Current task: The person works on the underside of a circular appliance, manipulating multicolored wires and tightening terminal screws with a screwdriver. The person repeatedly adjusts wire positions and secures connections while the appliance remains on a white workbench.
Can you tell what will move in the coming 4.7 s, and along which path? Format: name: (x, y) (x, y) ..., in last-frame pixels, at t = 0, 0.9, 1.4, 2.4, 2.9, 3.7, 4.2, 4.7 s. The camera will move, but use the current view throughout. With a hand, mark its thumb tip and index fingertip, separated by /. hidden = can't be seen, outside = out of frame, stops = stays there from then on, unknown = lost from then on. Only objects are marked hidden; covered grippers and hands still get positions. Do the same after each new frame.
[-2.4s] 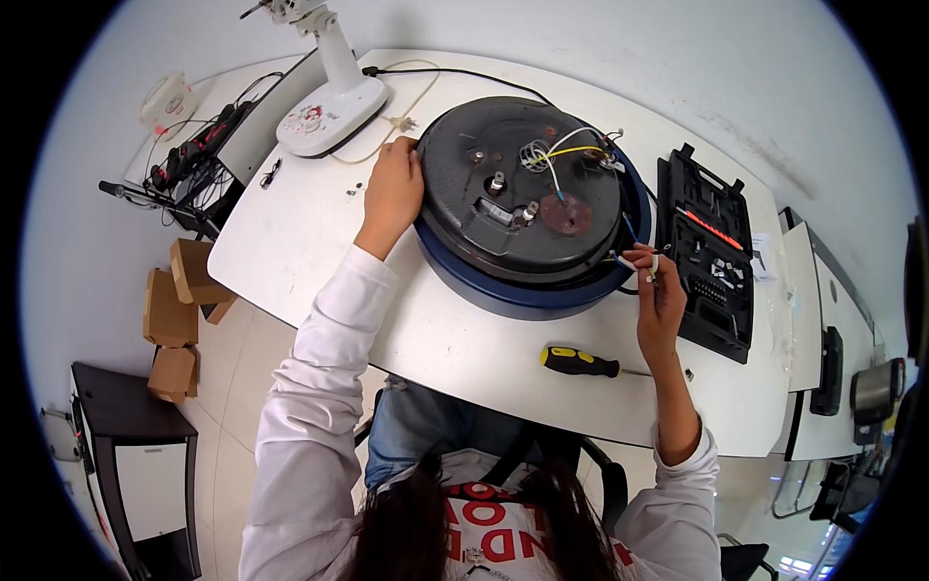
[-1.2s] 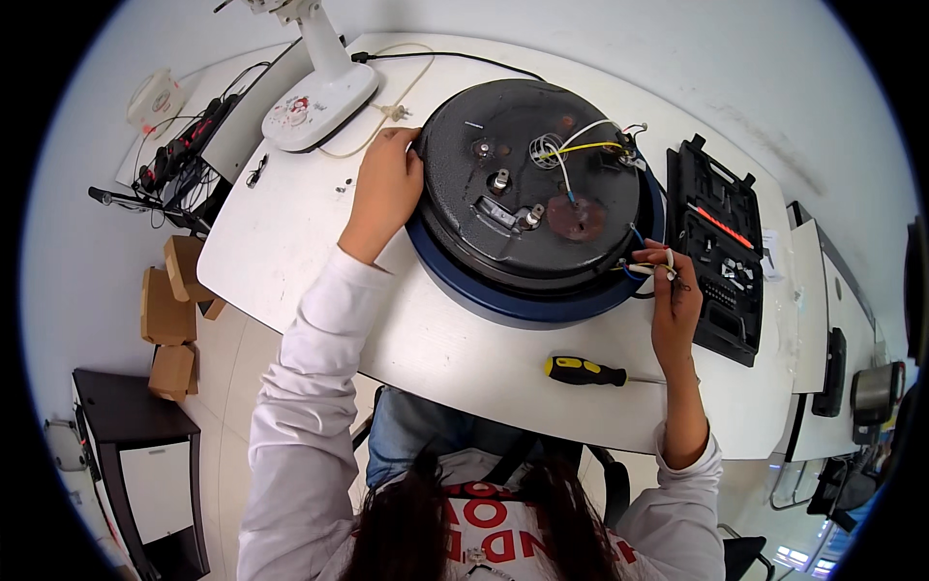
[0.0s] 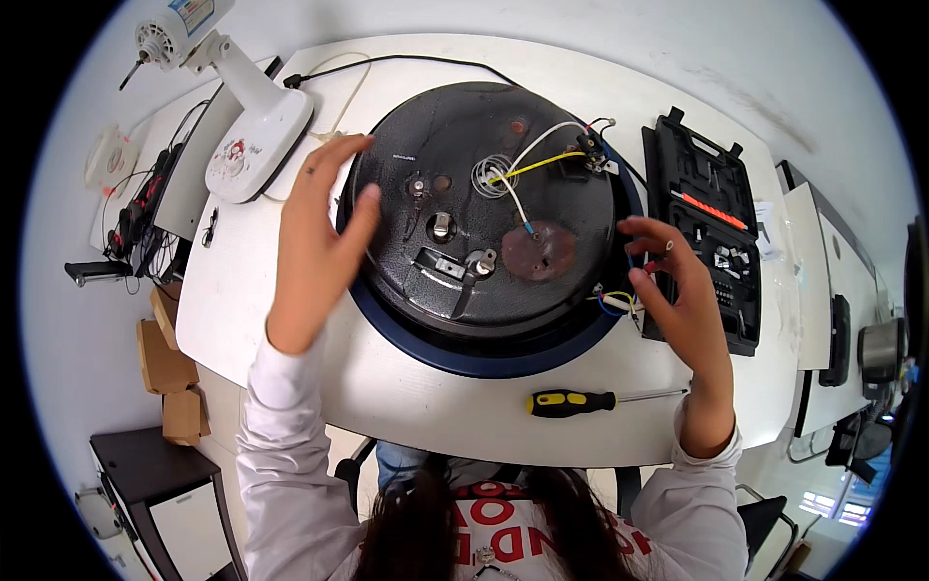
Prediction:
dark gray round metal inner pot: (479, 206) (467, 193) (462, 180) (460, 178) (458, 205) stops
thermostat switch with attached wires: (588, 157) (588, 157) (588, 157) (589, 182) (581, 209) (548, 182) (568, 207) (566, 201)
bunch of red, yellow and blue wires: (621, 301) (580, 286) (565, 281) (571, 274) (571, 274) (569, 284) (571, 288) (576, 280)
left hand: (372, 189)/(368, 140) (354, 107)/(379, 116) (355, 88)/(379, 98) (350, 109)/(362, 109) (536, 227)/(587, 149) (539, 198)/(557, 148) (561, 223)/(581, 169) (556, 224)/(577, 168)
right hand: (633, 274)/(632, 225) (606, 293)/(609, 235) (605, 308)/(599, 266) (595, 203)/(604, 174) (595, 232)/(605, 183) (564, 245)/(540, 258) (563, 249)/(543, 285) (576, 227)/(549, 231)

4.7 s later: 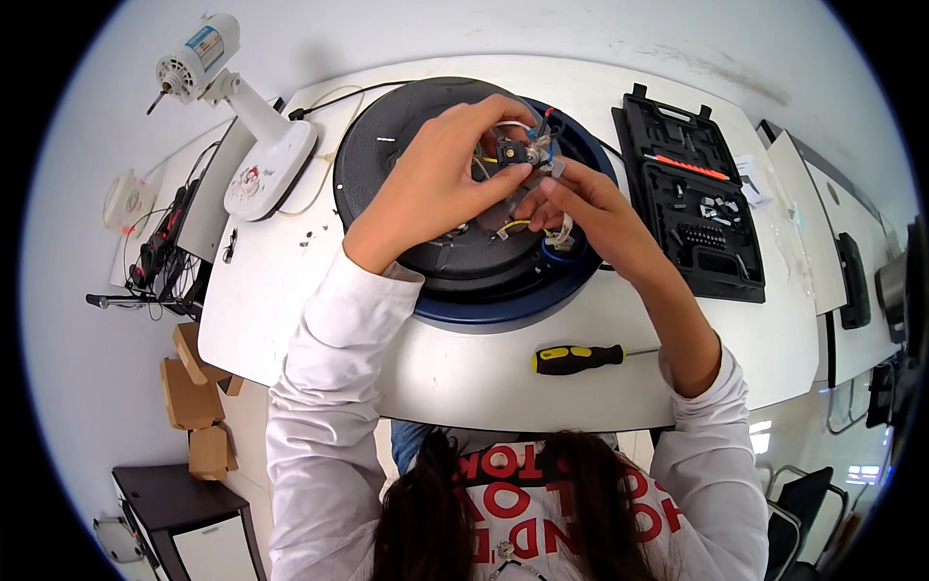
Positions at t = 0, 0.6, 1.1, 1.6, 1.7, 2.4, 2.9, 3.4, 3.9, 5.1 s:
thermostat switch with attached wires: (524, 151) (527, 165) (510, 155) (492, 121) (479, 116) (471, 129) (468, 162) (475, 164) (511, 185) (469, 146)
bunch of red, yellow and blue wires: (557, 232) (558, 236) (558, 229) (564, 229) (565, 224) (564, 229) (545, 255) (540, 255) (541, 255) (549, 248)
left hand: (521, 173)/(530, 125) (540, 181)/(527, 144) (525, 168)/(508, 140) (513, 144)/(503, 115) (502, 138)/(489, 110) (499, 154)/(493, 123) (487, 183)/(482, 156) (501, 179)/(492, 147) (506, 194)/(518, 158) (504, 154)/(495, 119)
right hand: (544, 179)/(524, 191) (550, 187)/(524, 189) (599, 198)/(586, 186) (565, 192)/(563, 188) (566, 180)/(564, 175) (561, 186)/(561, 182) (541, 226)/(541, 220) (532, 226)/(534, 218) (530, 231)/(532, 222) (557, 193)/(547, 184)

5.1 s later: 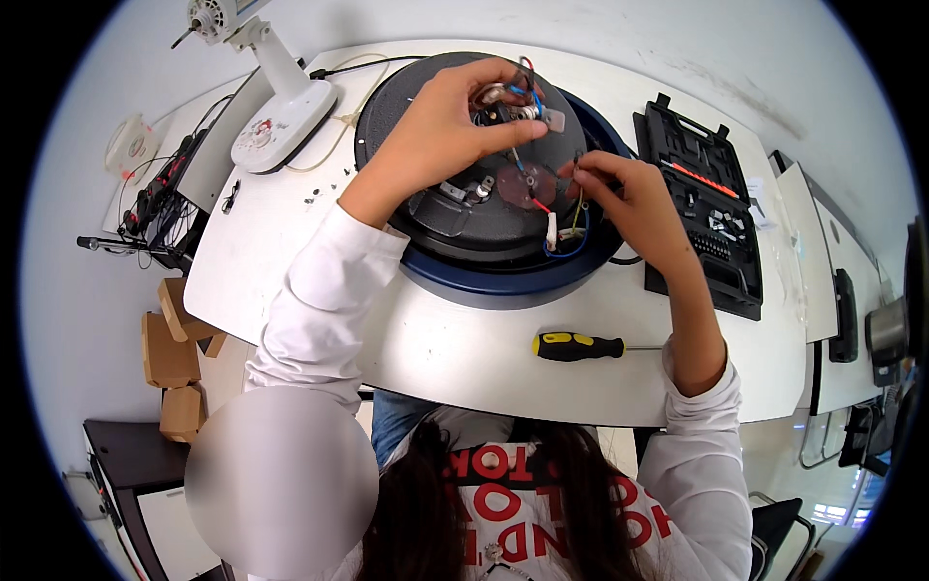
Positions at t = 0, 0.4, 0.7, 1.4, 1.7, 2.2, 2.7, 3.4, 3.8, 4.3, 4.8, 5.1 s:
thermostat switch with attached wires: (514, 110) (530, 115) (536, 120) (537, 150) (543, 146) (558, 141) (552, 139) (546, 142) (564, 140) (568, 135) (576, 132) (576, 134)
left hand: (538, 129)/(532, 96) (546, 140)/(530, 101) (551, 151)/(537, 112) (524, 171)/(521, 138) (533, 173)/(527, 131) (555, 163)/(545, 124) (563, 154)/(544, 125) (552, 161)/(540, 131) (534, 165)/(554, 101) (493, 141)/(500, 128) (445, 120)/(452, 101) (443, 153)/(454, 129)
right hand: (579, 180)/(569, 170) (552, 218)/(539, 207) (561, 194)/(554, 191) (560, 184)/(565, 179) (566, 180)/(568, 179) (568, 174)/(567, 173) (570, 176)/(567, 178) (561, 166)/(564, 171) (571, 156)/(566, 158) (579, 151)/(574, 157) (588, 148)/(580, 155) (590, 151)/(582, 157)

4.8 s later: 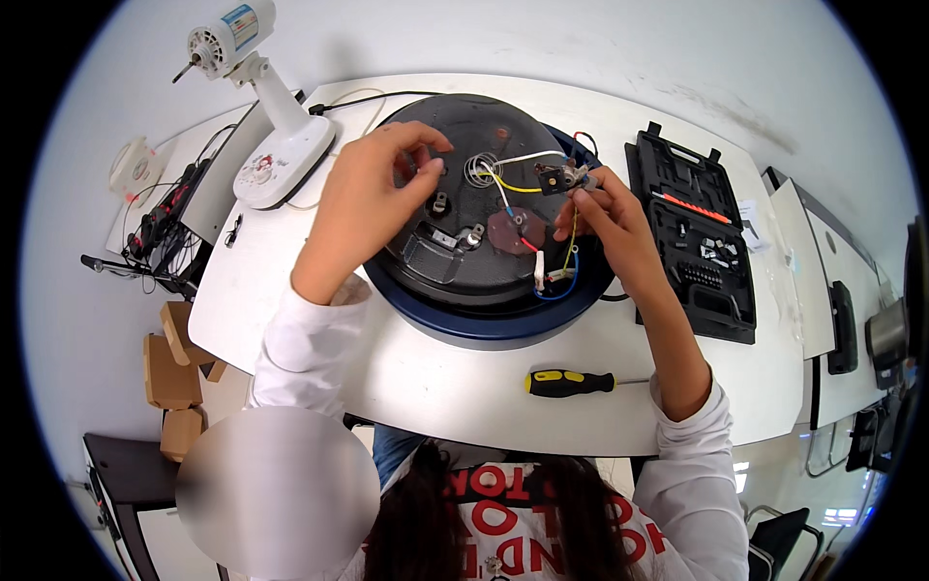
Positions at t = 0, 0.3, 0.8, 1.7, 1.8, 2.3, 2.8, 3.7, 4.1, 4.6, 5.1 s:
black and yellow screwdriver: (584, 383) (584, 383) (584, 383) (584, 383) (584, 383) (584, 383) (584, 383) (584, 383) (584, 383) (622, 389) (688, 184)
bunch of red, yellow and blue wires: (555, 273) (555, 272) (554, 271) (548, 280) (550, 277) (555, 271) (553, 274) (543, 275) (539, 277) (532, 278) (537, 271)
left hand: (437, 169)/(443, 149) (435, 201)/(446, 177) (484, 230)/(511, 210) (470, 289)/(493, 271) (467, 281)/(489, 256) (520, 316)/(549, 285) (516, 313)/(524, 291) (498, 230)/(503, 211) (492, 233)/(489, 223) (513, 264)/(507, 252) (514, 275)/(506, 256)
right hand: (577, 190)/(569, 197) (579, 193)/(572, 198) (580, 193)/(570, 198) (575, 190)/(568, 199) (575, 191)/(568, 200) (575, 194)/(565, 201) (580, 187)/(566, 193) (564, 216)/(570, 190) (637, 338)/(637, 299) (636, 395)/(630, 360) (727, 191)/(724, 145)

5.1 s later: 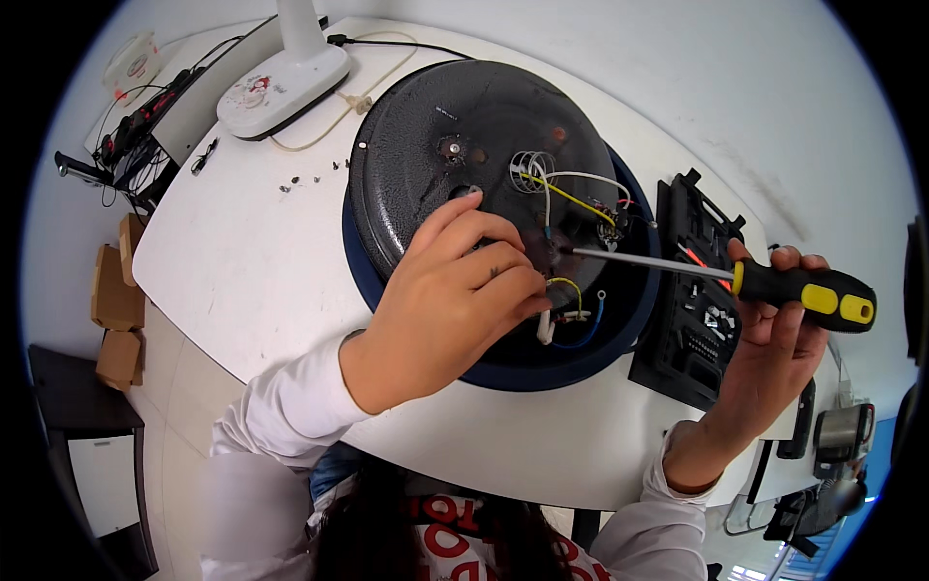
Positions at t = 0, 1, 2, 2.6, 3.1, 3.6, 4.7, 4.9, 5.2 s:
black and yellow screwdriver: (762, 283) (751, 266) (717, 278) (737, 277) (741, 266) (741, 260) (739, 284) (729, 300) (737, 283)
left hand: (533, 309)/(535, 289) (521, 311)/(531, 291) (529, 334)/(549, 317) stops
right hand: (797, 308)/(803, 255) (795, 292)/(791, 241) (766, 334)/(825, 252) (797, 314)/(842, 238) (838, 304)/(868, 249) (832, 302)/(861, 236) (805, 329)/(885, 283) (806, 386)/(881, 310) (819, 325)/(865, 272)

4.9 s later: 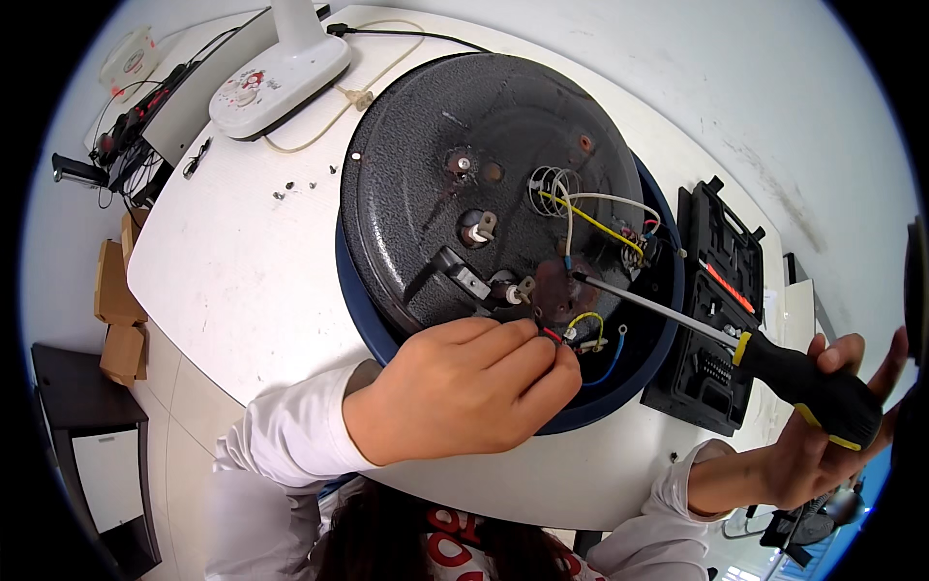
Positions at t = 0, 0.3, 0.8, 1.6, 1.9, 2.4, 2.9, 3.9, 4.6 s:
black and yellow screwdriver: (759, 357) (768, 334) (767, 337) (761, 356) (764, 351) (767, 338) (766, 341) (772, 331) (784, 293)
right hand: (819, 450)/(900, 381) (842, 389)/(890, 328) (847, 392)/(875, 331) (815, 445)/(853, 412) (829, 424)/(865, 363) (862, 418)/(883, 317) (858, 438)/(901, 313) (857, 421)/(896, 312) (883, 313)/(875, 267)

